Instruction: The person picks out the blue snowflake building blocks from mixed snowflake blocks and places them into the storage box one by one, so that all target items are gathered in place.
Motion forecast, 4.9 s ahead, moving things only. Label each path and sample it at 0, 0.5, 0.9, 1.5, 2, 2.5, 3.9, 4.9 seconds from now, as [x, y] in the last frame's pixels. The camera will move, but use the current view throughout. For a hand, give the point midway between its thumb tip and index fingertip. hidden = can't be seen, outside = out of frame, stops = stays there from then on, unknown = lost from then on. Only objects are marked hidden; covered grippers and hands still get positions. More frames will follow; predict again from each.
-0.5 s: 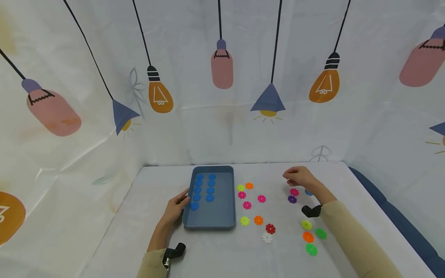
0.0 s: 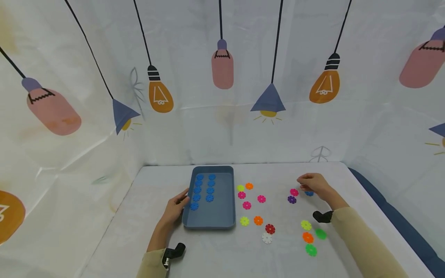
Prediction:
blue snowflake block: [309, 193] [308, 192] [308, 191] [309, 191] [291, 195] [272, 197] [238, 207] [215, 202]
right hand: [301, 182] [312, 189] [313, 193] [313, 194] [293, 193] [273, 195] [236, 205] [215, 200]

